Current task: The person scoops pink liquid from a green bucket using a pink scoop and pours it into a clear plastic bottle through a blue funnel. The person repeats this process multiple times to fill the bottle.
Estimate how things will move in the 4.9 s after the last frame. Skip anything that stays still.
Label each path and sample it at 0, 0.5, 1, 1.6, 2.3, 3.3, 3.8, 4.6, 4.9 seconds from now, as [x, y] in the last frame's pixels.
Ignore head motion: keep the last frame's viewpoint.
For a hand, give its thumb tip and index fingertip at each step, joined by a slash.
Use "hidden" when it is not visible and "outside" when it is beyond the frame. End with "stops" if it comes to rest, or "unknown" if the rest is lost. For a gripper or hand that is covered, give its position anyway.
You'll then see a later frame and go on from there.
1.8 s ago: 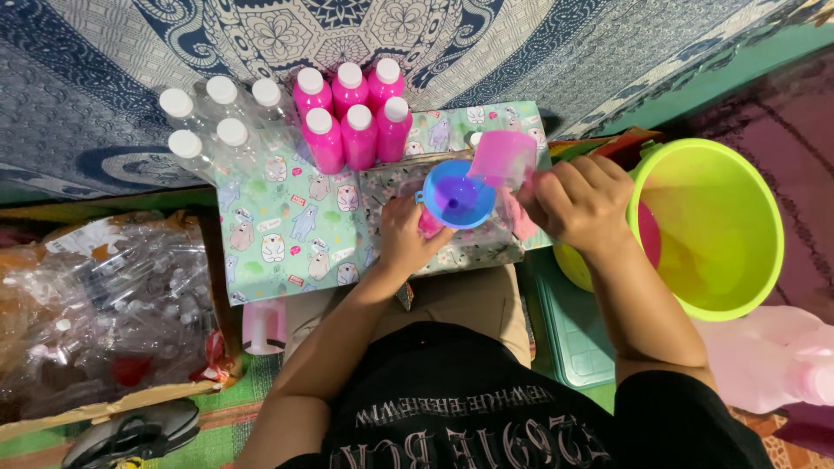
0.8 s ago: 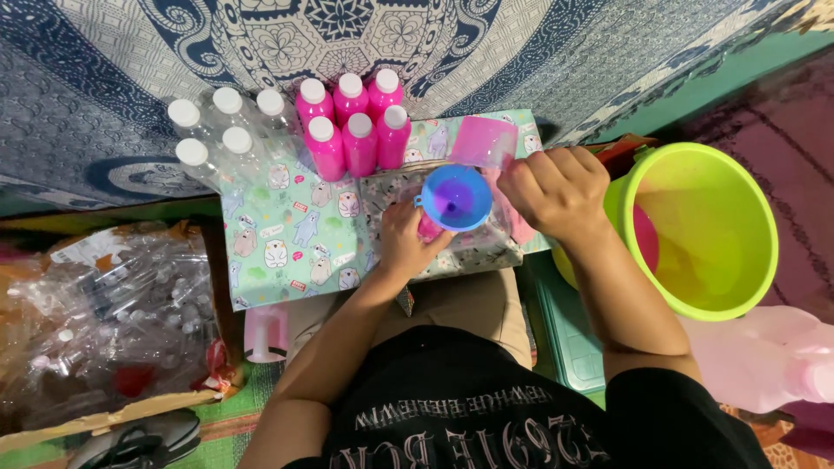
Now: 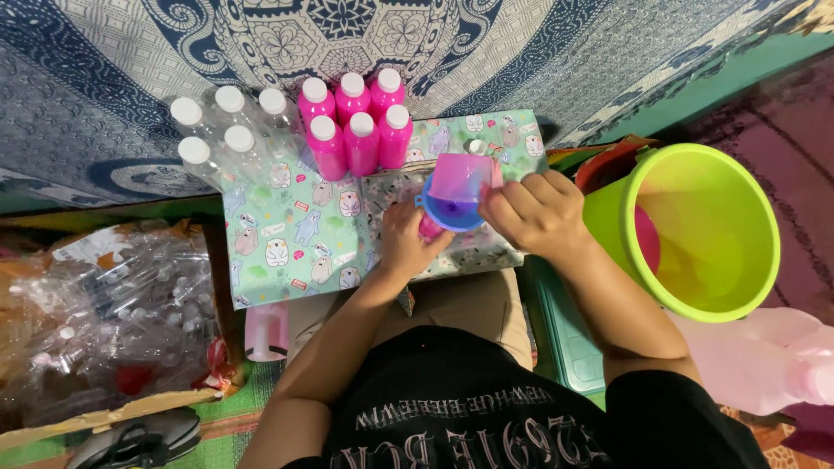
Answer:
translucent pink scoop: [464, 179] [481, 177] [479, 181] [474, 182] [471, 175] [733, 165] [640, 221] [626, 223] [626, 228]
left hand: [461, 228]/[437, 211] [457, 229]/[436, 214] [462, 226]/[437, 209] [459, 227]/[434, 215] [459, 225]/[433, 213] [451, 226]/[432, 199] [447, 235]/[421, 189] [431, 226]/[415, 190] [439, 229]/[421, 192]
right hand: [486, 183]/[504, 200] [506, 186]/[523, 204] [509, 191]/[522, 203] [506, 197]/[515, 205] [497, 187]/[510, 208] [761, 175]/[763, 183] [648, 215]/[630, 203] [630, 205]/[635, 197] [632, 235]/[630, 237]

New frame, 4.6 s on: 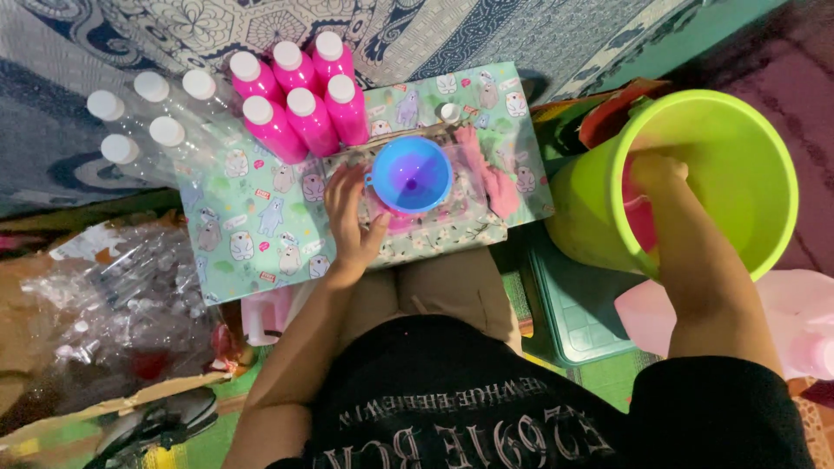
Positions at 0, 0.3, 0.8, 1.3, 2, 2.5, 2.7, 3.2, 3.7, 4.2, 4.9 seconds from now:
translucent pink scoop: [632, 185] [631, 191] [667, 197] [682, 198] [638, 184] [642, 185] [623, 181] [627, 169] [627, 179] [650, 164] [638, 181]
left hand: [389, 209]/[370, 171] [395, 212]/[376, 173] [389, 204]/[375, 171] [388, 201]/[373, 171] [384, 203]/[371, 172] stops
right hand: [636, 164]/[643, 154] [638, 198]/[636, 200] [696, 199]/[676, 183] [709, 203]/[704, 194] [666, 188]/[625, 161] [636, 148]/[661, 162] [637, 163]/[667, 155] [631, 183]/[636, 164] [630, 184]/[637, 190] [670, 174]/[685, 172] [660, 189]/[626, 160]

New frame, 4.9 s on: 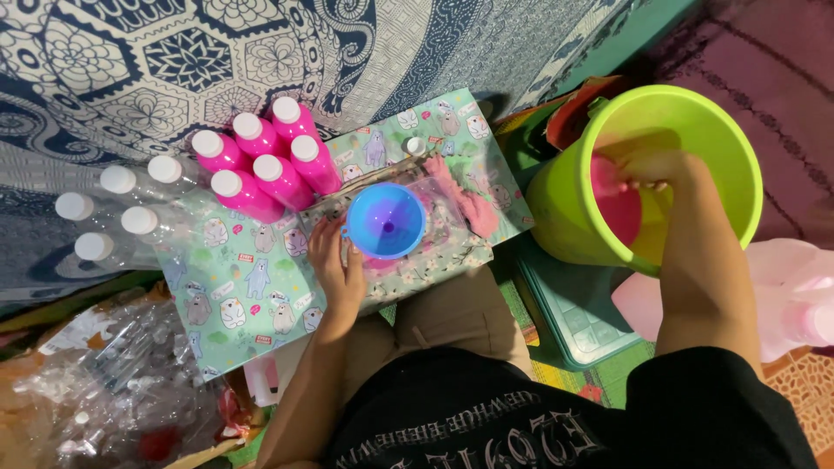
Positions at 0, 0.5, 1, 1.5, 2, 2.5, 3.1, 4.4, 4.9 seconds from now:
translucent pink scoop: [607, 177] [606, 164] [601, 165] [603, 164] [608, 165] [605, 146] [605, 156] [633, 200] [684, 118]
right hand: [629, 182]/[592, 158] [638, 166]/[614, 159] [619, 168]/[610, 167] [620, 160]/[624, 156] [631, 163]/[640, 158] [624, 141]/[641, 157] [624, 155]/[638, 160] [637, 201]/[604, 153] [702, 133]/[708, 140]

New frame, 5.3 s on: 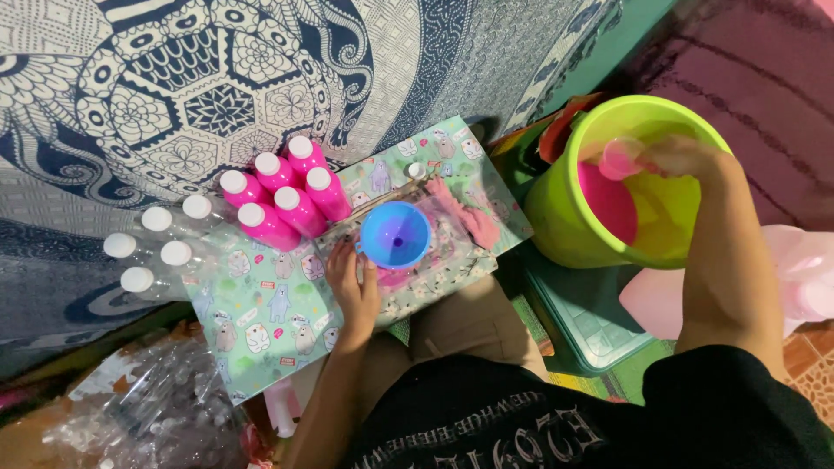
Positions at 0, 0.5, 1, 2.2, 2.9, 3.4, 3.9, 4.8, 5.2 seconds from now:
translucent pink scoop: [620, 158] [530, 112] [418, 183] [386, 185] [382, 210] [415, 186] [380, 195] [388, 195] [388, 227]
right hand: [641, 161]/[650, 173] [562, 100]/[578, 116] [458, 181]/[473, 180] [418, 180]/[440, 184] [412, 197]/[438, 207] [445, 177]/[470, 187] [409, 182]/[432, 196] [417, 184]/[442, 200] [417, 213]/[434, 226]

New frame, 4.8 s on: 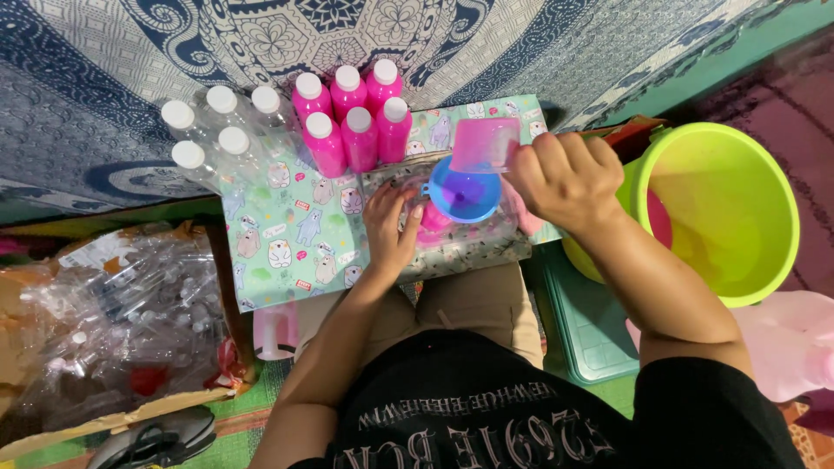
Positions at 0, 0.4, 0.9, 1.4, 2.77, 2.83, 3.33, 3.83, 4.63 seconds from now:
translucent pink scoop: [486, 146] [472, 179] [478, 172] [475, 165] [683, 188] [665, 200] [650, 221] [636, 205] [632, 205]
left hand: [424, 207]/[418, 191] [423, 207]/[417, 191] [425, 208]/[418, 193] [425, 207]/[417, 190] [421, 210]/[416, 192] [420, 209]/[415, 192] [415, 207]/[408, 189] [411, 207]/[403, 188] [408, 205]/[401, 183]
right hand: [525, 142]/[540, 168] [510, 173]/[519, 193] [513, 166]/[525, 185] [513, 158]/[522, 180] [707, 196]/[711, 200] [684, 199]/[682, 197] [648, 202]/[644, 179] [645, 216]/[632, 190] [640, 210]/[646, 220]

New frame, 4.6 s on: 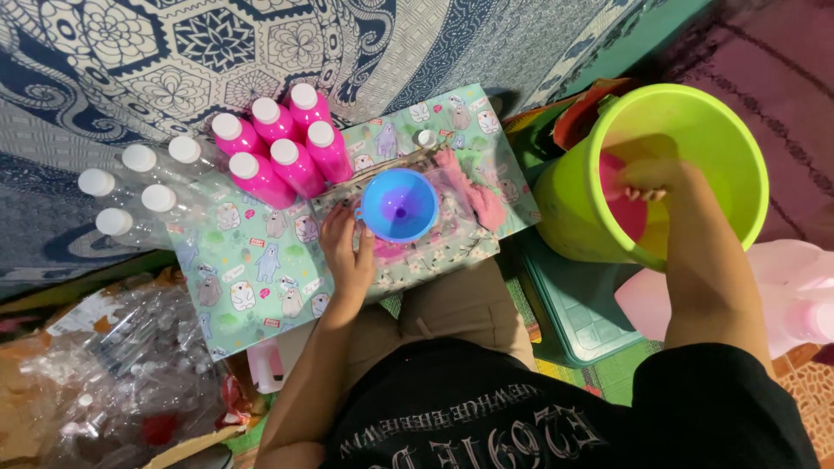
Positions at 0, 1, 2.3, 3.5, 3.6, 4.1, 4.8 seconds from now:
translucent pink scoop: [612, 180] [625, 189] [640, 168] [649, 170] [651, 169] [711, 106] [678, 104]
right hand: [622, 184]/[630, 193] [640, 201]/[613, 167] [657, 175]/[662, 156] [652, 177]/[679, 171] [661, 175]/[686, 163] [724, 118]/[721, 129] [705, 118]/[697, 127]

